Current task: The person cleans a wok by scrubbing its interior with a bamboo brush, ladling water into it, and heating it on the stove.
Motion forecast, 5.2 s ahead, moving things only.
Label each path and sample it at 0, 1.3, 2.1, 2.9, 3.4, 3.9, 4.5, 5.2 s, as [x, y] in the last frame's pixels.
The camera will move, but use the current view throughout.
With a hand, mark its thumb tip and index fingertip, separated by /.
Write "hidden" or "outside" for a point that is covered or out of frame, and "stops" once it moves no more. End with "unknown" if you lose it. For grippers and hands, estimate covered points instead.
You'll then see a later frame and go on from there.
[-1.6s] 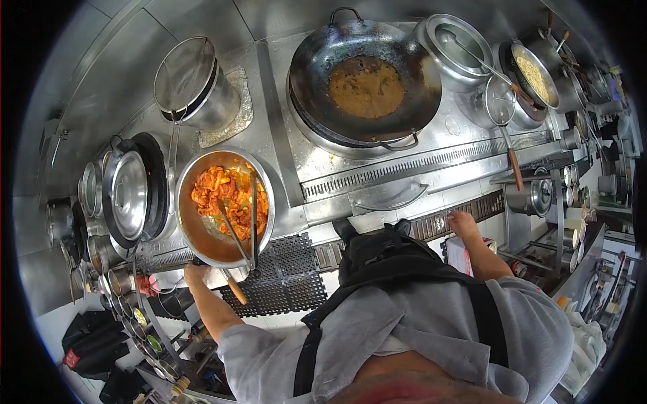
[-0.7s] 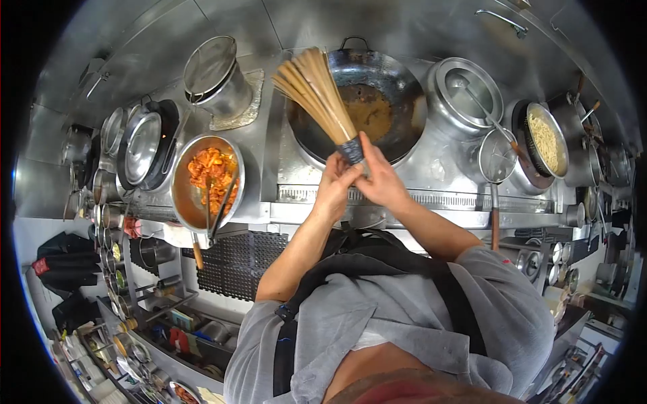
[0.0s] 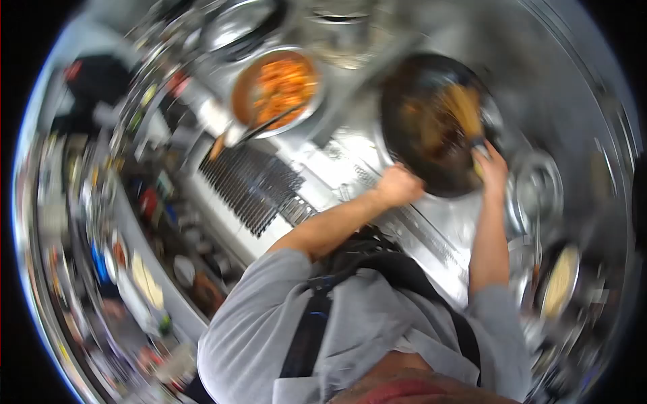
bamboo wok brush: [468, 119] [467, 156] [490, 138] [441, 119] [434, 134] [451, 125] [476, 133] [461, 128]
right hand: [476, 152]/[487, 140] [480, 189]/[488, 168] [488, 166]/[499, 153] [446, 159]/[456, 141] [440, 173]/[450, 154] [447, 159]/[459, 144] [474, 168]/[486, 152] [453, 159]/[461, 150]

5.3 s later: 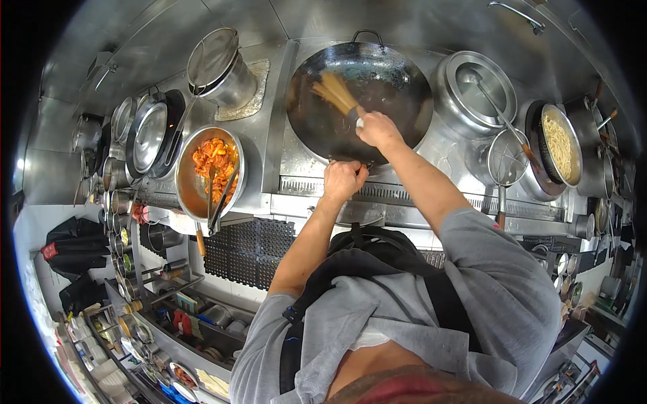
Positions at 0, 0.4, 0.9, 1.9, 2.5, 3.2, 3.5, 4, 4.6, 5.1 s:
bamboo wok brush: [342, 99] [404, 86] [385, 85] [391, 108] [461, 115] [451, 191] [457, 198] [446, 188] [421, 187] [427, 192]
large black two-handled wok: [360, 104] [358, 105] [360, 102] [360, 105] [373, 102] [425, 58] [422, 51] [433, 61] [372, 105] [376, 110]
left hand: [363, 166]/[356, 173] [364, 166]/[357, 173] [363, 167]/[355, 174] [364, 167]/[356, 173] [368, 157]/[356, 168] [405, 13]/[396, 11] outside [416, 25]/[403, 23] [351, 163]/[346, 166] [357, 161]/[346, 168]
right hand: [361, 128]/[362, 115] [428, 113]/[425, 92] [409, 111]/[407, 89] [420, 128]/[415, 109] [483, 160]/[489, 137] [456, 227]/[469, 215] [460, 235]/[471, 225] [446, 228]/[461, 216] [418, 225]/[432, 208] [413, 239]/[432, 227]

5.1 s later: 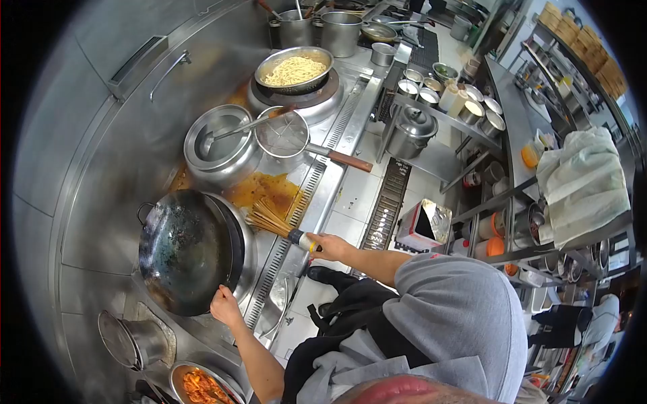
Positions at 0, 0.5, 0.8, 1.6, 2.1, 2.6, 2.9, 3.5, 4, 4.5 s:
large black two-handled wok: [186, 252] [186, 253] [186, 255] [188, 257] [182, 259] [178, 260] [175, 261] [178, 259] [185, 257] [186, 254]
right hand: [311, 258]/[307, 235] [362, 270]/[366, 259] [345, 263]/[351, 260] [322, 257]/[327, 260] [318, 250]/[320, 251] [316, 249]/[316, 248] [317, 247]/[320, 250] [316, 248]/[314, 247] [345, 197]/[346, 192] [271, 123]/[263, 119]

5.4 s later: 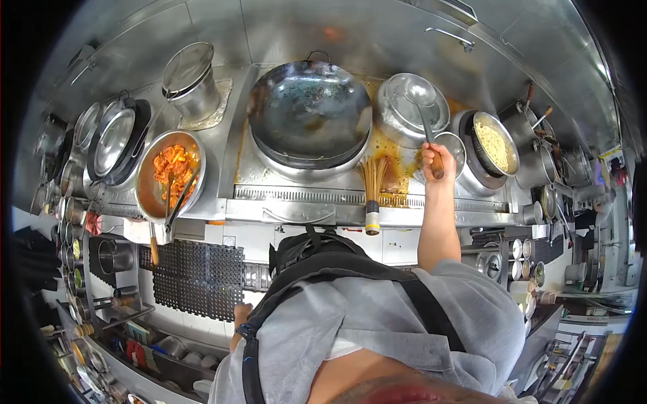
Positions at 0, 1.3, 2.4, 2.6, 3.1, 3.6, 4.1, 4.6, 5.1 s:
steel ladle with wooden handle: [426, 127] [427, 125] [433, 116] [427, 134] [442, 78] [437, 131] [445, 99] [455, 126] [439, 125]
left hand: [250, 302]/[253, 305] [265, 280]/[268, 282] [264, 302]/[264, 302] [262, 295]/[263, 295] [265, 284]/[266, 285] [268, 291]/[270, 293] [269, 285]/[270, 288] [268, 277]/[270, 281] [270, 275]/[272, 279]
right hand: [433, 145]/[431, 145] [429, 136]/[428, 137] [429, 144]/[434, 140] [422, 153]/[421, 153] [440, 98]/[438, 98] [435, 151]/[436, 148] [447, 108]/[445, 109] [454, 149]/[458, 140] [448, 137]/[446, 138]

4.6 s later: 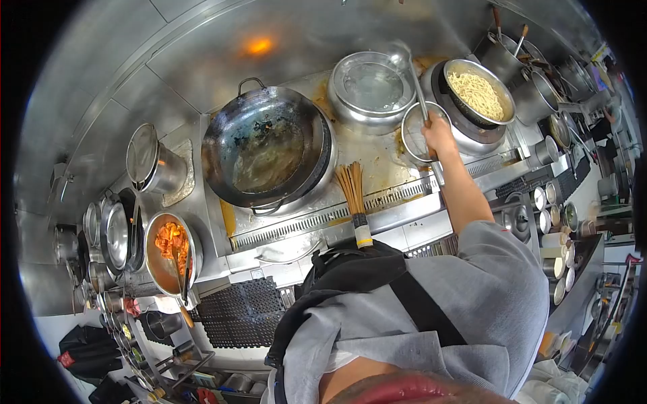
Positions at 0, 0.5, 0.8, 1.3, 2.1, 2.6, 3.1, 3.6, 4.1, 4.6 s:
bamboo wok brush: [355, 202] [355, 202] [355, 202] [355, 202] [355, 202] [355, 202] [355, 202] [362, 197] [383, 200] [395, 178]
steel ladle with wooden handle: [420, 96] [398, 106] [407, 60] [396, 109] [360, 123] [398, 107] [404, 111] stops
left hand: [290, 308]/[294, 310] [291, 305]/[295, 308] [292, 310]/[296, 314] [295, 305]/[296, 304] [296, 310]/[298, 310] [301, 318]/[304, 320] [296, 314]/[295, 316] [285, 294]/[286, 297] [298, 291]/[299, 295] [347, 207]/[348, 201]
right hand: [424, 127]/[427, 113] [409, 119]/[407, 122] [407, 84]/[410, 81] [405, 133]/[404, 129] [389, 158]/[382, 148] [413, 143]/[411, 123] [424, 130]/[421, 125] [368, 222]/[376, 196] [399, 220]/[398, 205] [403, 223]/[409, 199]

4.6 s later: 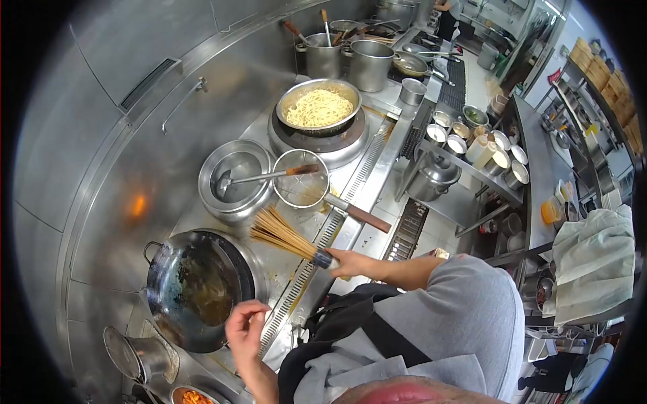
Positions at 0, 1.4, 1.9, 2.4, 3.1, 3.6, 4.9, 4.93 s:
bamboo wok brush: [297, 244] [305, 240] [308, 246] [311, 247] [316, 247] stops
left hand: [262, 314]/[260, 309] [235, 325]/[236, 333] stops
right hand: [331, 273]/[321, 250] [330, 263]/[331, 250] [333, 266]/[334, 252] [336, 268]/[335, 249] [340, 268]/[340, 255] stops

